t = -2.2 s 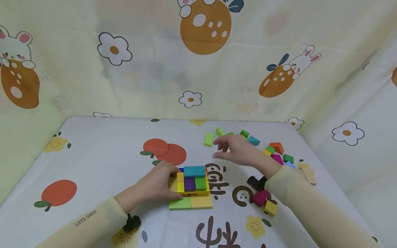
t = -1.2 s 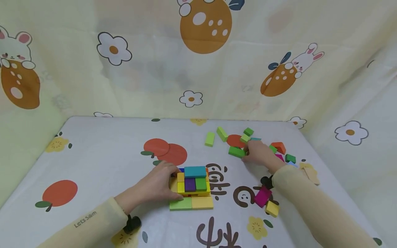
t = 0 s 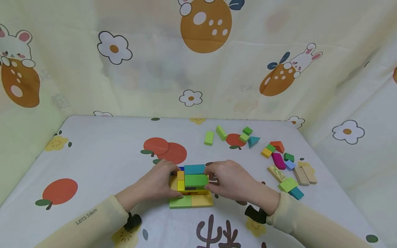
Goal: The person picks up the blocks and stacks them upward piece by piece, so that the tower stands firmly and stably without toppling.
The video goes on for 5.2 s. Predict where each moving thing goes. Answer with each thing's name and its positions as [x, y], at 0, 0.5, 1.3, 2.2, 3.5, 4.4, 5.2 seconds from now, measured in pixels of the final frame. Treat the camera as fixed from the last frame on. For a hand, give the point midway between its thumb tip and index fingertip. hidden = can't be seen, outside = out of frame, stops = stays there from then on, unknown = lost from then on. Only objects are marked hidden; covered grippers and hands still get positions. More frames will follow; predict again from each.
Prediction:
right hand: [212, 181] [213, 180] [206, 176] [206, 176] [205, 177] [223, 141] [234, 139]

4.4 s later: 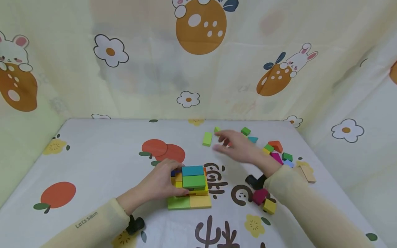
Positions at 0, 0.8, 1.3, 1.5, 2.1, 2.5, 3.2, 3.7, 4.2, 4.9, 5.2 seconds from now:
lime green rectangular block: [217, 130] [221, 135] [223, 151] [223, 159] [220, 174] [217, 167] [193, 168] stops
lime green rectangular block: [207, 139] [207, 139] [207, 139] [207, 139] [207, 139] [207, 139] [207, 139] [207, 139] [207, 140] [213, 156] [214, 155]
right hand: [220, 142] [232, 139] [233, 153] [227, 159] [229, 172] [230, 168] [209, 168] [211, 150] [215, 136] [224, 156] [226, 154]

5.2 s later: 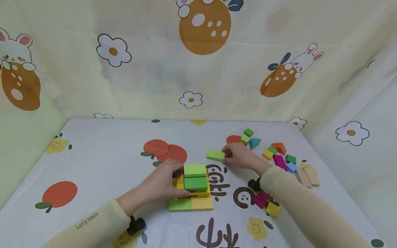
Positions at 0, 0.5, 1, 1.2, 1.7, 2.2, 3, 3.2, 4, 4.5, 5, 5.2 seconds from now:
lime green rectangular block: [216, 156] [203, 171] [196, 181] stops
right hand: [228, 156] [219, 170] [213, 180] [213, 180] [208, 175] [208, 174] [216, 185] [214, 185] [208, 175] [244, 132] [264, 134] [262, 130]

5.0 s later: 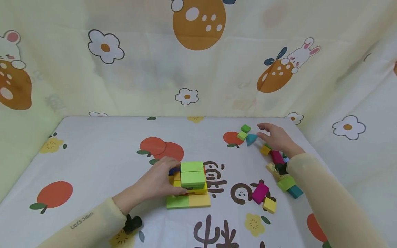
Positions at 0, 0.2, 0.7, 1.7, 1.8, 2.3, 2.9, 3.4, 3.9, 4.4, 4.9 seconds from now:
magenta rectangular block: [277, 158] [277, 158] [277, 158] [254, 157] [239, 168] [226, 182] [226, 164] [193, 162] stops
right hand: [261, 130] [259, 126] [283, 140] [258, 159] [246, 169] [232, 180] [237, 167] [208, 162] [207, 163] [215, 155] [264, 188]

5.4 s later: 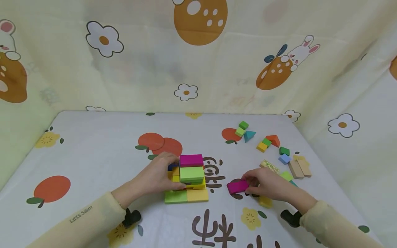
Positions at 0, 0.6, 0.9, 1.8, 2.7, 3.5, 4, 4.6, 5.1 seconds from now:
magenta rectangular block: [238, 186] [203, 173] [198, 173] [193, 171] stops
right hand: [248, 185] [218, 173] [212, 172] [202, 166] [197, 166] [198, 167] [198, 166] [197, 165] [211, 153]

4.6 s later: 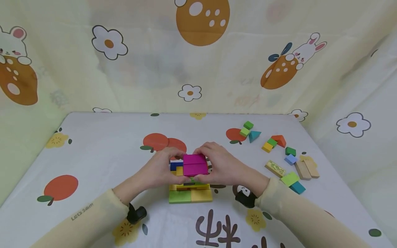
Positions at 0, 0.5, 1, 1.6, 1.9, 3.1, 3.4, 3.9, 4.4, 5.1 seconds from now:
lime green rectangular block: [290, 179] [290, 179] [290, 179] [289, 181] [277, 189] [282, 165] [259, 176] [244, 179] [203, 154] [194, 158]
right hand: [201, 166] [214, 154] [301, 155] [292, 182] [285, 189] [291, 171] [271, 177] [256, 181] [221, 155] [211, 158]

